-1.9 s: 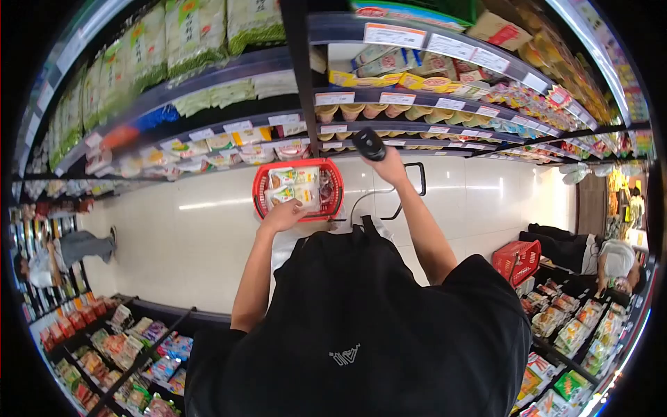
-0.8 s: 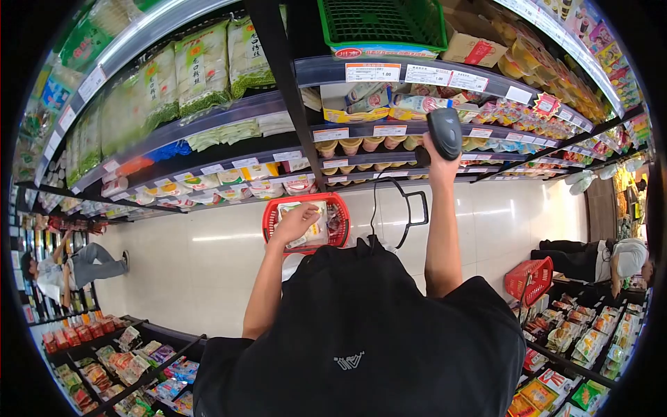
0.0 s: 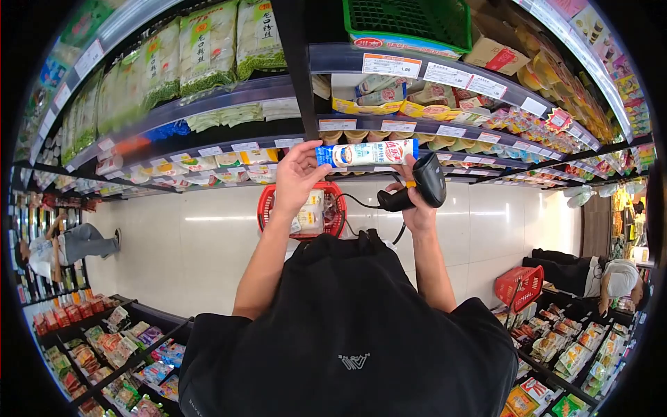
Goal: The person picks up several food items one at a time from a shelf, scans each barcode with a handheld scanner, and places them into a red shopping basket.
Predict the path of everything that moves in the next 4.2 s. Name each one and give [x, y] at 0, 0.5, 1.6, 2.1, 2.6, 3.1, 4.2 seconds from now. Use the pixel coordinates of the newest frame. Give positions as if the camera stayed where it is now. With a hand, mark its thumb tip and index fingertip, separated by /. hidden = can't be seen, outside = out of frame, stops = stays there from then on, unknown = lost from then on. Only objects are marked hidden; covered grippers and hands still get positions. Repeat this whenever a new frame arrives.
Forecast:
black handheld barcode scanner: [426, 181] [386, 180] [381, 179] [348, 206] [343, 202] [342, 200] [364, 187]
long white and blue food packet: [367, 153] [347, 164] [344, 180] [335, 156] [339, 156] [341, 154] [342, 190]
left hand: [329, 167]/[321, 145] [330, 180]/[326, 158] [332, 189]/[330, 195] [321, 169]/[322, 178] [327, 169]/[323, 176] [328, 167]/[325, 175] [326, 189]/[326, 189]
right hand: [409, 191]/[412, 158] [363, 199]/[368, 178] [363, 192]/[364, 174] [342, 225]/[345, 208] [339, 221]/[342, 207] [339, 219]/[344, 204] [357, 204]/[362, 191]

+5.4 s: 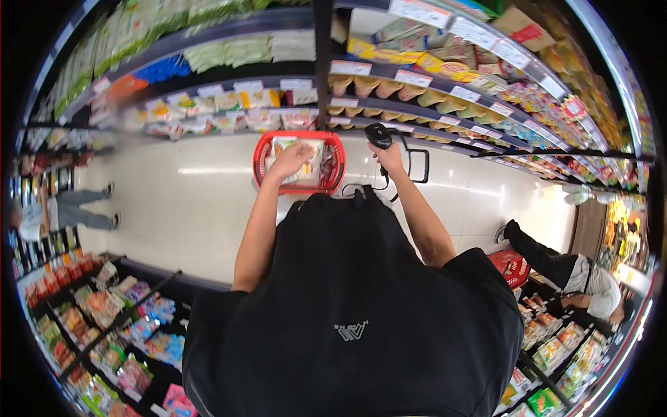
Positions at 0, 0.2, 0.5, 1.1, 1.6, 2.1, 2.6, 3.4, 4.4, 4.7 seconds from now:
black handheld barcode scanner: [378, 137] [409, 101] [420, 57] [425, 52] [432, 119] [397, 122] [372, 129] [363, 120] [339, 124] [352, 113]
long white and blue food packet: hidden hidden hidden hidden [374, 105] [350, 113] [336, 121] [316, 119] [331, 88] [338, 88]
left hand: [313, 152]/[312, 151] [316, 154]/[314, 153] [319, 154]/[317, 153] [316, 151]/[315, 148] [343, 141]/[337, 104] [332, 141]/[330, 118] [319, 147]/[316, 125] [303, 140]/[285, 134] [312, 129]/[312, 116] [317, 131]/[308, 115]
right hand: [368, 144]/[371, 149] [395, 111]/[402, 106] [408, 70]/[426, 56] [409, 62]/[421, 58] [412, 122]/[410, 105] [373, 139]/[377, 123] [352, 152]/[355, 132] [342, 147]/[343, 126] [326, 157]/[321, 125] [334, 140]/[335, 109]

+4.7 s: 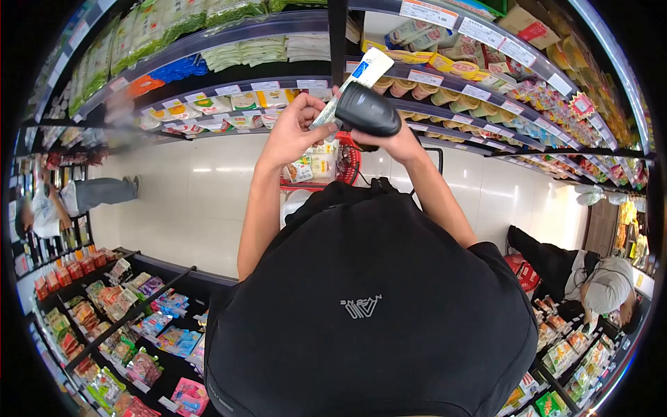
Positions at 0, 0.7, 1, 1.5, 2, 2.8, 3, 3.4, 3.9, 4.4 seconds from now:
black handheld barcode scanner: [368, 111] [366, 130] [399, 99] [378, 127] [411, 109] [375, 152] [362, 161] [362, 164] [369, 166] [420, 151]
long white and blue food packet: [353, 87] [372, 98] [362, 113] [379, 98] [373, 112] [357, 103] [358, 106] [360, 110] [366, 115] [366, 155]
left hand: [335, 127]/[325, 112] [344, 138]/[334, 117] [351, 132]/[331, 119] [355, 126]/[335, 117] [358, 132]/[346, 118] [348, 115]/[342, 122] [348, 120]/[343, 125] [352, 124]/[335, 136] [357, 127]/[341, 140] [353, 166]/[351, 166]
right hand: [350, 136]/[351, 107] [354, 158]/[352, 130] [381, 119]/[382, 99] [365, 156]/[363, 128] [392, 126]/[396, 109] [367, 170]/[373, 152] [362, 183]/[364, 163] [364, 187]/[367, 167] [367, 193]/[372, 174] [401, 171]/[399, 150]

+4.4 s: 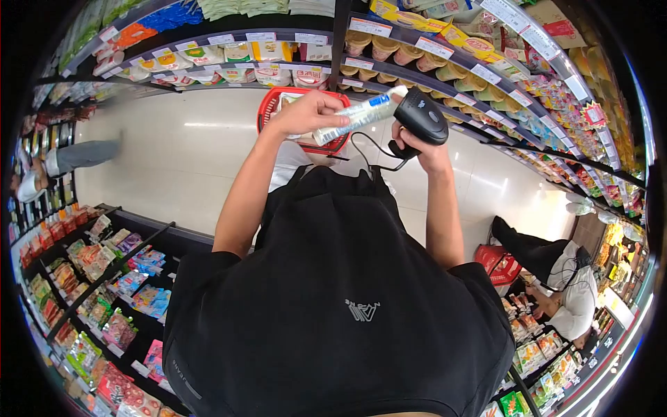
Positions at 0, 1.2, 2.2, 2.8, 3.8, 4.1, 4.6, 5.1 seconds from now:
black handheld barcode scanner: [421, 118] [359, 115] [453, 17] [448, 31] [370, 114] [346, 116] [293, 124] [300, 118]
long white and blue food packet: hidden hidden hidden hidden [321, 68] [298, 71] [288, 89] [297, 75]
left hand: [345, 124]/[343, 124] [259, 149]/[257, 141] [283, 138]/[281, 131] [282, 138]/[281, 131] [285, 75]/[293, 71] [267, 85]/[269, 74] [246, 101]/[268, 77] [262, 99]/[269, 85]
right hand: [397, 136]/[398, 114] [345, 121]/[353, 125] [441, 27]/[458, 21] [441, 44]/[454, 28] [338, 122]/[353, 106] [314, 128]/[339, 80] [265, 150]/[276, 101] [275, 146]/[283, 88]

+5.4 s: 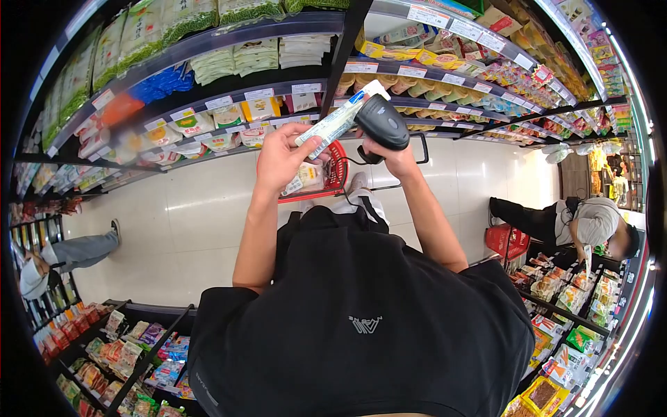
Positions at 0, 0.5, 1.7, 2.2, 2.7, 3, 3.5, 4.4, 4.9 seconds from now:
black handheld barcode scanner: [382, 123] [351, 150] [387, 123] [387, 130] [356, 165] [346, 171] [341, 176] [358, 171] [345, 171]
long white and blue food packet: [341, 119] [347, 121] [344, 138] [351, 144] [335, 126] [332, 127] [329, 127] [341, 171] hidden
left hand: [320, 139]/[317, 131] [325, 139]/[316, 125] [332, 146]/[327, 136] [348, 156]/[334, 162] [329, 141]/[318, 148] [326, 143]/[320, 149] [322, 143]/[313, 150] [316, 177]/[309, 177] [312, 213]/[303, 209]
right hand: [364, 145]/[364, 126] [336, 176]/[334, 147] [370, 143]/[370, 121] [368, 151]/[368, 129] [355, 185]/[359, 168] [348, 189]/[354, 175] [347, 193]/[347, 178] [354, 190]/[354, 175] [340, 181]/[347, 171]

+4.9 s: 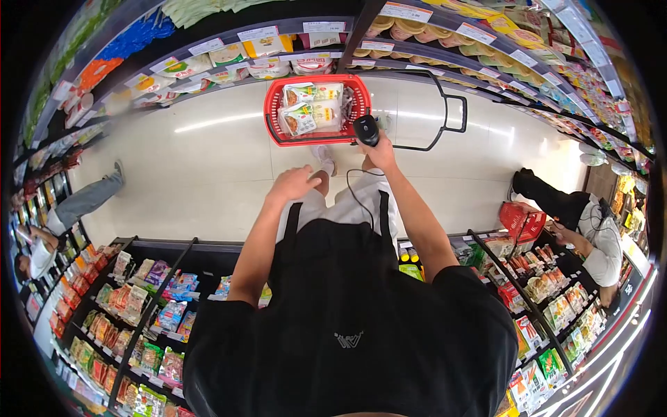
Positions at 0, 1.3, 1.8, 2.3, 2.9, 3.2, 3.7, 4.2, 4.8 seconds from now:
black handheld barcode scanner: [366, 130] [423, 159] [443, 146] [430, 131] [408, 120] [422, 126] [412, 135] [433, 100] [433, 101]
long white and blue food packet: hidden [506, 2] [510, 3] [434, 39] [324, 63] [320, 83] [329, 113] [365, 136] [363, 134]
left hand: [318, 181]/[309, 172] [509, 9]/outside [507, 7]/outside outside [282, 34]/[300, 27] [273, 67]/[283, 48] [289, 98]/[316, 72] [363, 129]/[362, 127] [385, 104]/[378, 111]
right hand: [358, 142]/[368, 130] [415, 170]/[421, 167] [436, 155]/[437, 155] [424, 143]/[428, 143] [399, 131]/[399, 136] [429, 119]/[402, 113] [387, 154]/[380, 121] [408, 132]/[411, 110] [409, 139]/[412, 104]

